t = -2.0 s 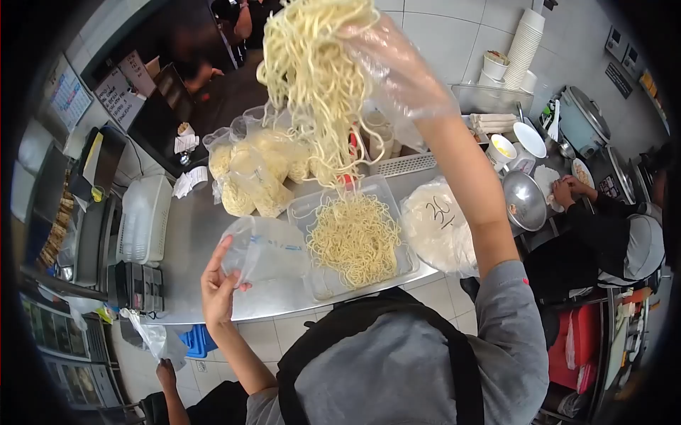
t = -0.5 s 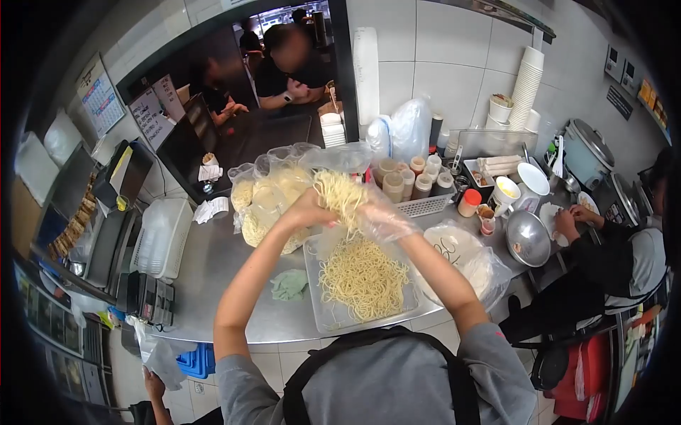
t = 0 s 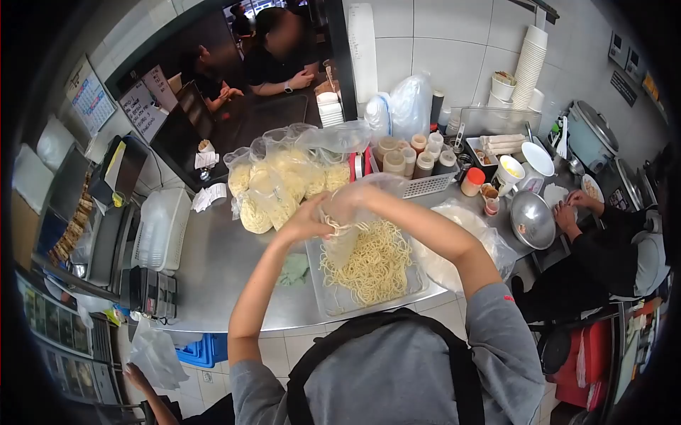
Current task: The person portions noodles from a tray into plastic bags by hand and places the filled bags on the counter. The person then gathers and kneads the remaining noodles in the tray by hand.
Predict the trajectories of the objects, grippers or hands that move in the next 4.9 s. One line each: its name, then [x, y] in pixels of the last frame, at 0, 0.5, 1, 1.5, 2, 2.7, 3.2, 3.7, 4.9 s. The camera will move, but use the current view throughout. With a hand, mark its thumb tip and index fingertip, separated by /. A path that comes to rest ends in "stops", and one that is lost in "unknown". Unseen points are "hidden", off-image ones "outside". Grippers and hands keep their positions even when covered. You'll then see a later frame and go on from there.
clear plastic bag: [339, 234] [326, 224] [315, 229] [312, 232] [323, 226] [305, 210] [439, 175] [553, 148] [530, 144]
large handful of yellow noodles: [339, 236] [328, 231] [317, 237] [314, 240] [326, 234] [307, 218] [436, 185] [549, 151] [527, 153]
few strands of yellow noodles: hidden hidden hidden [358, 194] [297, 85] hidden hidden hidden hidden
left hand: [330, 230]/[328, 195] [318, 224]/[315, 186] [306, 219]/[298, 188] [303, 230]/[296, 195] [314, 224]/[307, 190] [291, 207]/[293, 175] [426, 148]/[443, 124] [555, 133]/[560, 129] [525, 119]/[523, 99]
right hand: [336, 231]/[333, 216] [340, 225]/[324, 175] [355, 248]/[364, 237] [361, 169]/[354, 168] [294, 17]/[282, 19] [327, 195]/[318, 183] [515, 192]/[509, 181] [590, 309]/[586, 307] [486, 263]/[481, 257]

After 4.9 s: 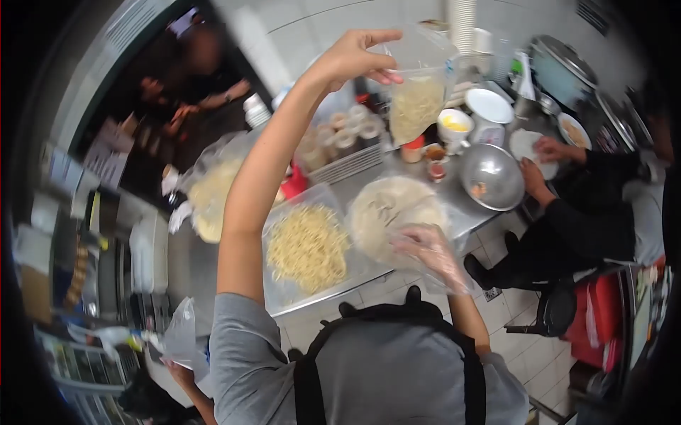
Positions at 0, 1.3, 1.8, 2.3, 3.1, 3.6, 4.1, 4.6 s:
clear plastic bag: [417, 93] [203, 244] [208, 239] [215, 235] [181, 259] [196, 239] [175, 247] [175, 247]
clear plastic bag: [242, 147] [242, 147] [242, 147] [242, 147] [242, 147] [239, 150] [213, 202] [230, 262]
large handful of yellow noodles: [415, 106] [213, 242] [223, 242] [233, 242] [192, 266] hidden hidden hidden
small bunch of yellow noodles: hidden [174, 191] [148, 188] [121, 185] hidden hidden hidden hidden
left hand: [393, 66]/[398, 41] [204, 246]/[199, 212] unknown
right hand: [395, 247]/[393, 239] [153, 155]/[160, 147] unknown

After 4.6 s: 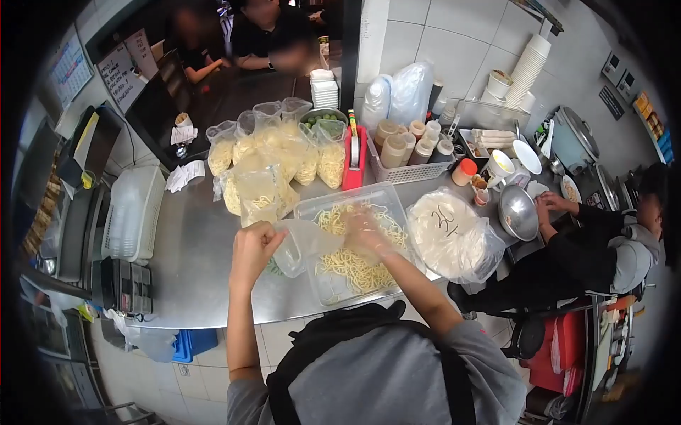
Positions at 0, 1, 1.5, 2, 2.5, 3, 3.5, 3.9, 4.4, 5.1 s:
clear plastic bag: [303, 244] [291, 244] [287, 240] [289, 242] [280, 254] [301, 249] [351, 228] [362, 199] [352, 193] [345, 213]
large handful of yellow noodles: hidden hidden hidden hidden [367, 209] [404, 70] [380, 16] [385, 60] [352, 175] [343, 217]
left hand: [279, 234]/[273, 234] [263, 256]/[273, 232] [264, 263]/[262, 242] [278, 270]/[273, 237] [257, 276]/[258, 242] [283, 256]/[288, 216] [336, 226]/[340, 198] [338, 171]/[338, 146] [349, 196]/[357, 153] [339, 203]/[345, 167]
right hand: [349, 235]/[347, 210] [376, 256]/[382, 245] [397, 219]/[395, 221] [356, 237]/[357, 215] [377, 188]/[368, 164] [455, 44]/[436, 21] outside [419, 13]/outside [345, 202]/[346, 176] [361, 191]/[360, 184]

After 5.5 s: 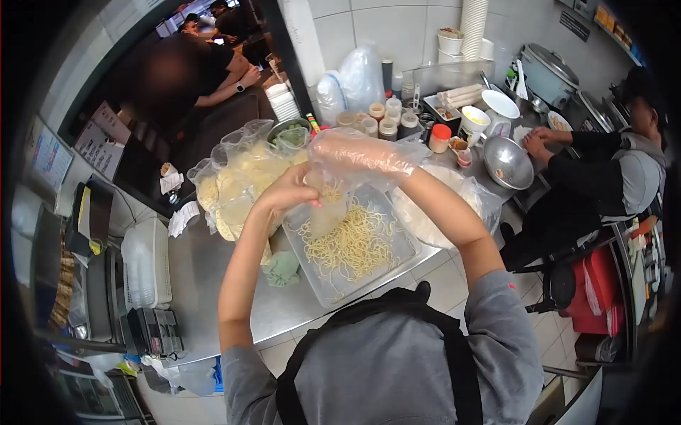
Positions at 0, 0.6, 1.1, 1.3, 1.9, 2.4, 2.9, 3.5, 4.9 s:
clear plastic bag: [327, 204] [482, 102] [513, 92] [518, 106] [515, 103] [477, 97] [308, 214] [290, 234] [334, 176]
large handful of yellow noodles: [327, 212] [480, 115] [509, 95] [514, 107] [511, 104] [476, 114] [308, 220] [294, 248] [334, 197]
left hand: [317, 194]/[322, 164] [470, 70]/[478, 56] [517, 82]/[519, 75] [526, 102]/[529, 95] [512, 102]/[515, 88] [476, 73]/[471, 54] [304, 227]/[291, 184] [279, 235]/[276, 200] [332, 173]/[323, 135]
right hand: [327, 168]/[325, 165] [581, 154]/[577, 149] [601, 252]/[598, 251] [598, 259]/[595, 258] [590, 239]/[587, 237] [437, 226]/[427, 210] [367, 242]/[363, 234] [317, 106]/[310, 98] [333, 90]/[329, 77]

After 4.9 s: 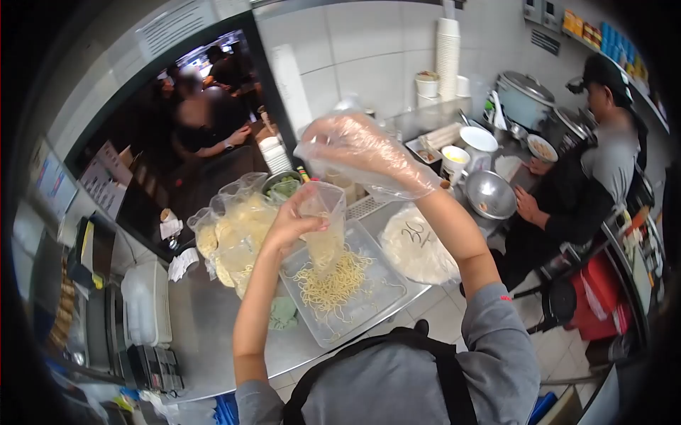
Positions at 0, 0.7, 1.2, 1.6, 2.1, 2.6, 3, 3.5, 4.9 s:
clear plastic bag: [323, 225] [474, 127] [488, 138] [497, 141] [481, 119] [326, 204] [267, 295] [297, 282] [307, 278]
large handful of yellow noodles: [325, 244] [473, 134] [486, 140] [484, 133] [482, 124] [325, 225] [271, 305] [299, 289] [309, 288]
small bunch of yellow noodles: hidden hidden hidden hidden hidden hidden [331, 246] [268, 157] hidden
left hand: [321, 223]/[312, 189] [474, 102]/[478, 102] [496, 131]/[500, 129] [512, 153]/[515, 144] [477, 108]/[475, 92] [326, 197]/[319, 158] [259, 297]/[242, 270] [297, 289]/[272, 261] [312, 275]/[277, 259]
right hand: [316, 153]/[313, 141] [527, 302]/[526, 306] [457, 399]/[460, 400] [473, 368]/[472, 369] [519, 289]/[511, 288] [355, 272]/[360, 265] [335, 244]/[337, 245] [278, 129]/[272, 123] [333, 252]/[323, 241]

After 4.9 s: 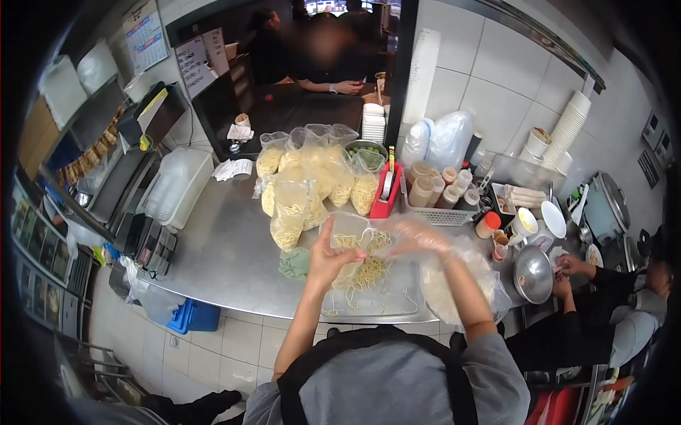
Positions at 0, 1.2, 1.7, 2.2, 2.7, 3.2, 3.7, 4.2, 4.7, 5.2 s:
clear plastic bag: [348, 250] [276, 244] [271, 247] stops
clear plastic bag: hidden hidden hidden hidden hidden [426, 133] [432, 94] [381, 165] [327, 225] [320, 223]
large handful of yellow noodles: [345, 260] [275, 248] stops
left hand: [357, 251]/[332, 218] [279, 238]/[263, 212] [431, 119]/[419, 104] [428, 120]/[427, 122] [425, 116]/[426, 119] [431, 111]/[430, 112] [441, 50]/[441, 52] [337, 108]/[346, 110] [284, 191]/[272, 178] [340, 255]/[327, 236]
right hand: [385, 242]/[383, 227] [372, 283]/[369, 274] [374, 293]/[372, 286] [386, 297]/[384, 291] unknown

